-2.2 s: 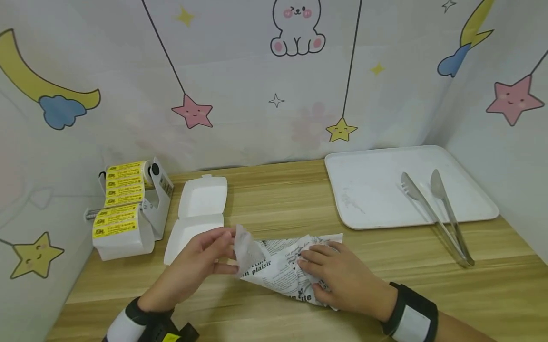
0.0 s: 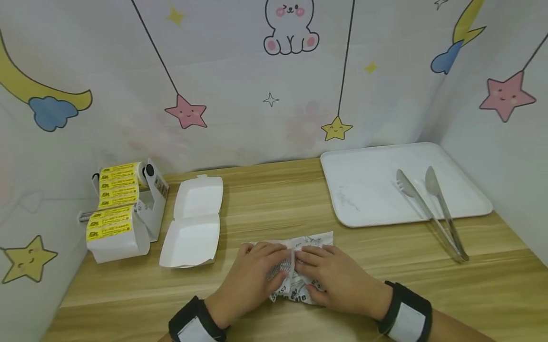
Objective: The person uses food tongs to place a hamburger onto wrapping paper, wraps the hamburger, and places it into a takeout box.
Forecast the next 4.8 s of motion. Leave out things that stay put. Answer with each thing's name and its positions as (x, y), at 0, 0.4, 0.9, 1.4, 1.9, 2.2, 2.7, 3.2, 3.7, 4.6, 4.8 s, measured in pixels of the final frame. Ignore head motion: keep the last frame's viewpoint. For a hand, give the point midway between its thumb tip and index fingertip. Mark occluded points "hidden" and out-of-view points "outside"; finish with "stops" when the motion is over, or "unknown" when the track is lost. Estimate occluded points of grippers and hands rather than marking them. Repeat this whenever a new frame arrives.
left hand: (286, 262) (285, 264) (285, 267) (284, 267) (277, 266) (276, 265) (279, 275) (276, 269) (127, 232) (98, 233) (100, 236)
right hand: (294, 274) (299, 272) (299, 273) (300, 260) (293, 261) (287, 254) (287, 264) stops

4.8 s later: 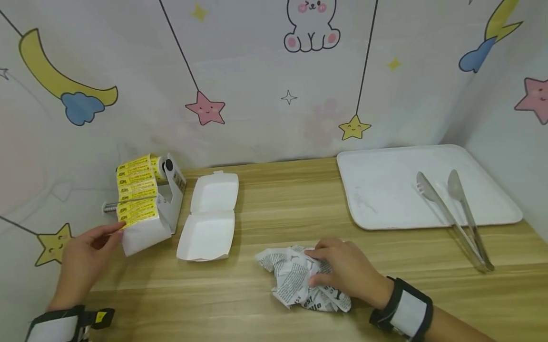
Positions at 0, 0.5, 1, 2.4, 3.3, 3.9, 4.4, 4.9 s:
yellow label sticker: (137, 219) (136, 223) (140, 225) (292, 247) (314, 267) (314, 273) stops
left hand: (122, 227) (116, 220) (122, 229) (283, 259) (304, 278) (307, 288) (304, 287) (302, 286)
right hand: (302, 266) (302, 266) (302, 266) (301, 267) (305, 270) (304, 265) (302, 268) (304, 255)

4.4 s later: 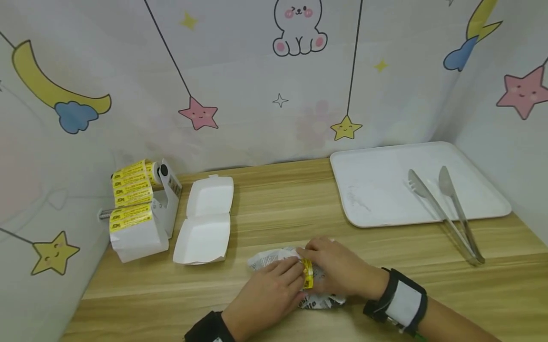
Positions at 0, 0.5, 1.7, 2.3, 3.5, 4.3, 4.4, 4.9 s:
clamshell takeout box: (206, 218) (206, 218) (206, 218) (206, 218) (206, 218) (203, 225) (202, 230) (220, 269)
left hand: (299, 286) (298, 285) (295, 287) (291, 288) (270, 260) (206, 270) (208, 277) (227, 335)
right hand: (297, 267) (298, 254) unknown

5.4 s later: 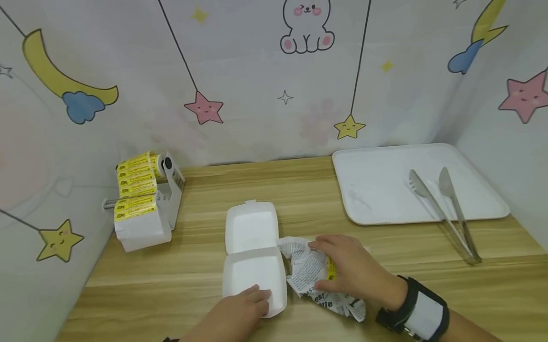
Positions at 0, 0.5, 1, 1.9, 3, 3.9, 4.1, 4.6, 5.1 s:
hamburger in newsprint wrapping paper: (323, 276) (354, 272) (359, 271) (366, 275) (291, 276) (285, 276) (284, 276) (280, 275) (280, 274)
clamshell takeout box: (253, 256) (282, 251) (276, 248) stops
yellow label sticker: (331, 269) (362, 266) (362, 264) (367, 267) (290, 268) (286, 266) (285, 265) (284, 264) (282, 260)
left hand: (260, 318) (292, 311) (326, 254) (341, 262) (274, 274) (247, 258) (250, 259) (265, 266) (262, 277)
right hand: (307, 263) (333, 258) (366, 261) (363, 272) (292, 269) (303, 249) (300, 250) (290, 256) (289, 268)

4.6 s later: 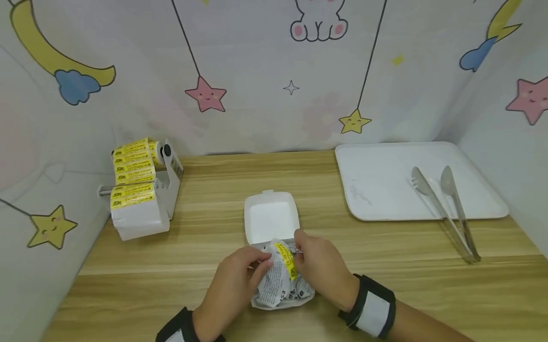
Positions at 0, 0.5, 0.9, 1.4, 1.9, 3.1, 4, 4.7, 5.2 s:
hamburger in newsprint wrapping paper: (282, 272) (282, 271) (281, 270) (280, 269) (282, 268) (292, 283) hidden hidden hidden
clamshell takeout box: (275, 243) (275, 243) (275, 243) (275, 243) (275, 243) (287, 258) (286, 256) (286, 253) (284, 250)
yellow label sticker: (286, 260) (285, 256) (285, 260) (286, 258) (286, 256) (297, 274) hidden hidden hidden
left hand: (266, 262) (264, 273) (275, 281) (288, 300) (286, 305) (277, 286) (262, 263) (271, 259) (272, 258)
right hand: (293, 252) (291, 265) (289, 269) (291, 263) (297, 213) (303, 229) (304, 253) (293, 259) (282, 267)

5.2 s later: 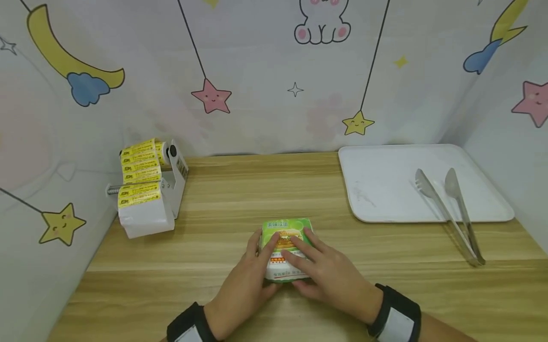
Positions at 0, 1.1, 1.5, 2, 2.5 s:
right hand: (284, 266) (285, 276) (290, 272) (290, 273) (287, 278)

